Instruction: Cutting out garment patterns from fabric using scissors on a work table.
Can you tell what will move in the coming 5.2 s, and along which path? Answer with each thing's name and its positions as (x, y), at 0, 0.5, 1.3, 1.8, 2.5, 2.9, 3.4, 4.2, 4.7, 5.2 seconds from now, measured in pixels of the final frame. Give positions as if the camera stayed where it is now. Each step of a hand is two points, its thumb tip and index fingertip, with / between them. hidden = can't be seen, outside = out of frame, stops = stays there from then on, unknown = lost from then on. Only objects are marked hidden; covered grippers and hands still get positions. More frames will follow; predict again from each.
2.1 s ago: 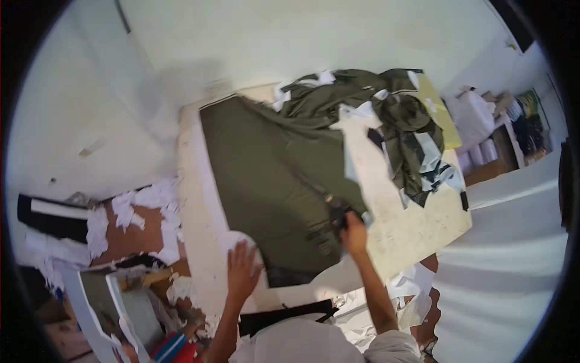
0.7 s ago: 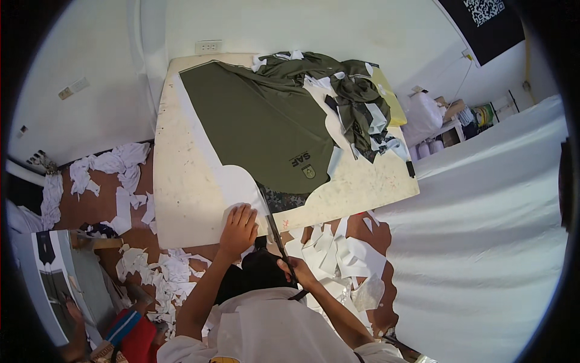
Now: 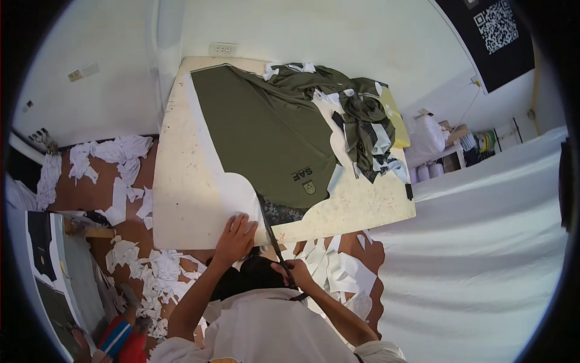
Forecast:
large black tailor's scissors: (275, 243) (278, 232) (291, 200) (279, 179) (276, 213) (242, 216) (241, 214) (237, 205) (227, 198) (217, 187)
olive shirt front panel with small SAF logo: (267, 141) (260, 140) (254, 136) (254, 139) (256, 137) (254, 143) stops
left hand: (251, 237)/(254, 223) (251, 237)/(254, 224) (252, 241)/(254, 227) (255, 242)/(256, 228) (237, 224)/(235, 205) (238, 238)/(230, 215) (239, 239)/(230, 217) (242, 242)/(231, 221) (244, 246)/(232, 226) (245, 248)/(232, 229)
right hand: (273, 263)/(283, 275) (276, 248)/(287, 258) (297, 214)/(312, 213) (295, 188)/(306, 184) (282, 228)/(296, 231) (244, 238)/(255, 248) (242, 232)/(254, 243) (239, 222)/(251, 234) (223, 206)/(237, 219) (211, 191)/(228, 204)

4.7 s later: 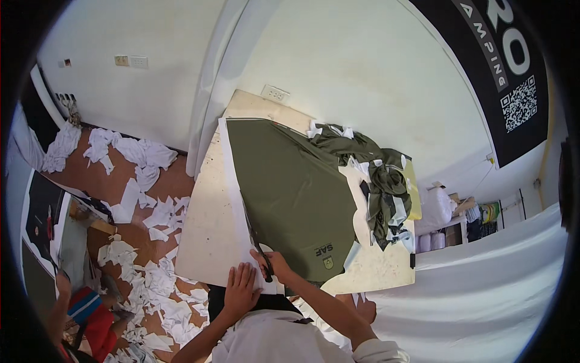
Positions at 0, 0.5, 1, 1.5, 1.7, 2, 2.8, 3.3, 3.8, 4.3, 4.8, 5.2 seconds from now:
large black tailor's scissors: (256, 245) (252, 234) (248, 215) (246, 195) (242, 183) (242, 176) (241, 150) (237, 139) (298, 178) (392, 273) (413, 267) (407, 253)
olive shirt front panel with small SAF logo: (290, 200) (290, 199) (291, 197) (291, 196) (290, 194) (292, 193) (293, 188) (291, 183) (298, 193) (318, 215) (319, 197) (392, 200)
long white fabric offcut strip: (242, 236) (239, 235) (240, 238) (240, 237) (237, 234) (240, 235) (241, 235) (239, 233) (211, 261) hidden hidden hidden
left hand: (260, 290)/(253, 270) (260, 292)/(252, 272) (260, 291)/(252, 272) (261, 291)/(253, 273) (260, 291)/(253, 273) (260, 292)/(252, 274) (259, 294)/(252, 275) (258, 294)/(251, 274) (175, 257)/(174, 257) (283, 296)/(303, 269) (314, 208)/(317, 200) (375, 189)/(381, 176)
right hand: (251, 252)/(262, 266) (243, 235)/(255, 250) (237, 212)/(250, 227) (233, 194)/(245, 211) (230, 186)/(242, 203) (228, 181)/(240, 196) (225, 161)/(238, 176) (224, 154)/(236, 169) (261, 216)/(273, 229) (323, 290)/(317, 300) (341, 284)/(337, 295) (343, 282)/(344, 288)

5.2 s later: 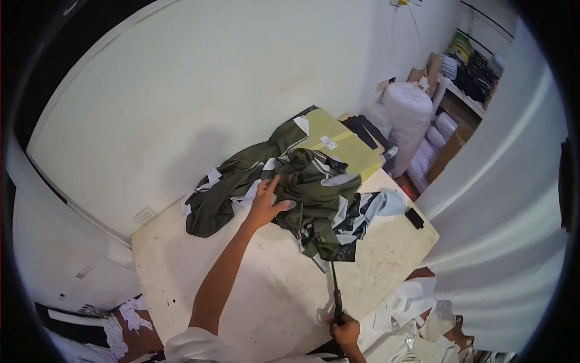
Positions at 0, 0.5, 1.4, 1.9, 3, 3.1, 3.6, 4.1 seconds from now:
large black tailor's scissors: (337, 296) (320, 301) outside stops
olive shirt front panel with small SAF logo: (313, 191) (290, 202) stops
olive shirt back panel with large SAF logo: (213, 201) (216, 209) (258, 317) outside (257, 336) (260, 362) (213, 292) (166, 296)
left hand: (280, 203)/(273, 184) (201, 233)/(200, 234) (242, 330)/(238, 329) outside outside/(208, 362) outside (140, 304)/(137, 295) outside
right hand: (327, 322)/(336, 323) (327, 326)/(337, 320) (290, 317)/(293, 310) outside (324, 331)/(320, 312) (342, 360)/(335, 322) (191, 211)/(199, 217) (232, 213)/(239, 206)

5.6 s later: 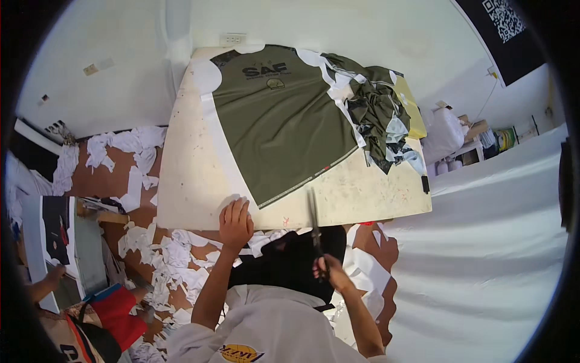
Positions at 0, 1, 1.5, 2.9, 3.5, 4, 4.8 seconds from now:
large black tailor's scissors: (316, 236) (278, 232) (275, 229) (255, 201) (242, 182) (230, 162) (222, 127)
left hand: (247, 216)/(244, 202) (250, 219)/(251, 207) (251, 222)/(251, 212) (252, 237)/(252, 229) stops
right hand: (321, 258)/(316, 263) (277, 254)/(285, 259) (273, 251)/(285, 258) (247, 208)/(259, 220) (230, 182)/(247, 196) (219, 159)/(236, 175) (213, 132)/(230, 146)

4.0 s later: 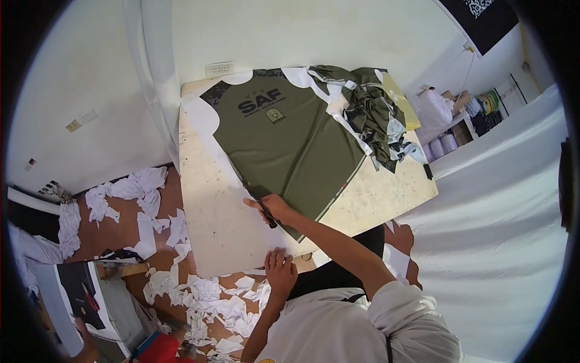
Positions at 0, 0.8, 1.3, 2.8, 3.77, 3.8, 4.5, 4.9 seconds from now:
large black tailor's scissors: (257, 201) (240, 169) (296, 207) (279, 221) (299, 215) (300, 214) (304, 204) (303, 198)
olive shirt back panel with large SAF logo: (283, 145) (287, 142) (289, 143) (315, 158) stops
left hand: (290, 264)/(290, 258) (290, 264)/(289, 260) (287, 253)/(281, 238) (269, 219)/(263, 197) (268, 207)/(265, 193) (268, 208)/(266, 194) stops
right hand: (245, 201)/(264, 212) (230, 174)/(250, 183) (303, 228)/(314, 221) (274, 236)/(280, 250) (305, 235)/(320, 242) (305, 234)/(320, 241) (307, 217)/(323, 219) (307, 209)/(319, 210)

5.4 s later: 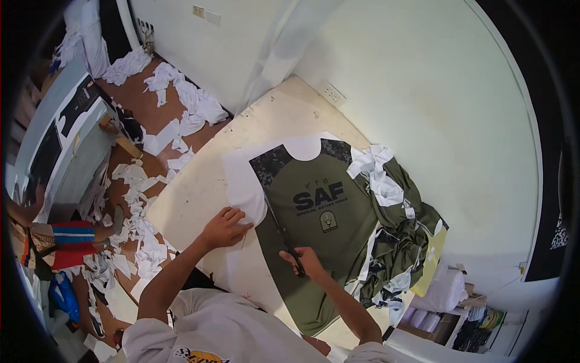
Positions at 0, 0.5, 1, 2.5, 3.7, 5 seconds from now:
large black tailor's scissors: (285, 236) (284, 224) (274, 206) (378, 234) (229, 287) (220, 270)
olive shirt back panel with large SAF logo: (319, 231) (320, 231) (321, 227) (296, 223) stops
left hand: (241, 234)/(251, 225) (244, 235)/(251, 227) (244, 237)/(251, 229) (274, 175)/(283, 155) (196, 265)/(207, 256) (199, 265)/(205, 259)
right hand: (281, 253)/(292, 263) (281, 236)/(294, 245) (274, 219)/(286, 229) (358, 251)/(363, 255) (223, 307)/(232, 312) (211, 281)/(220, 293)

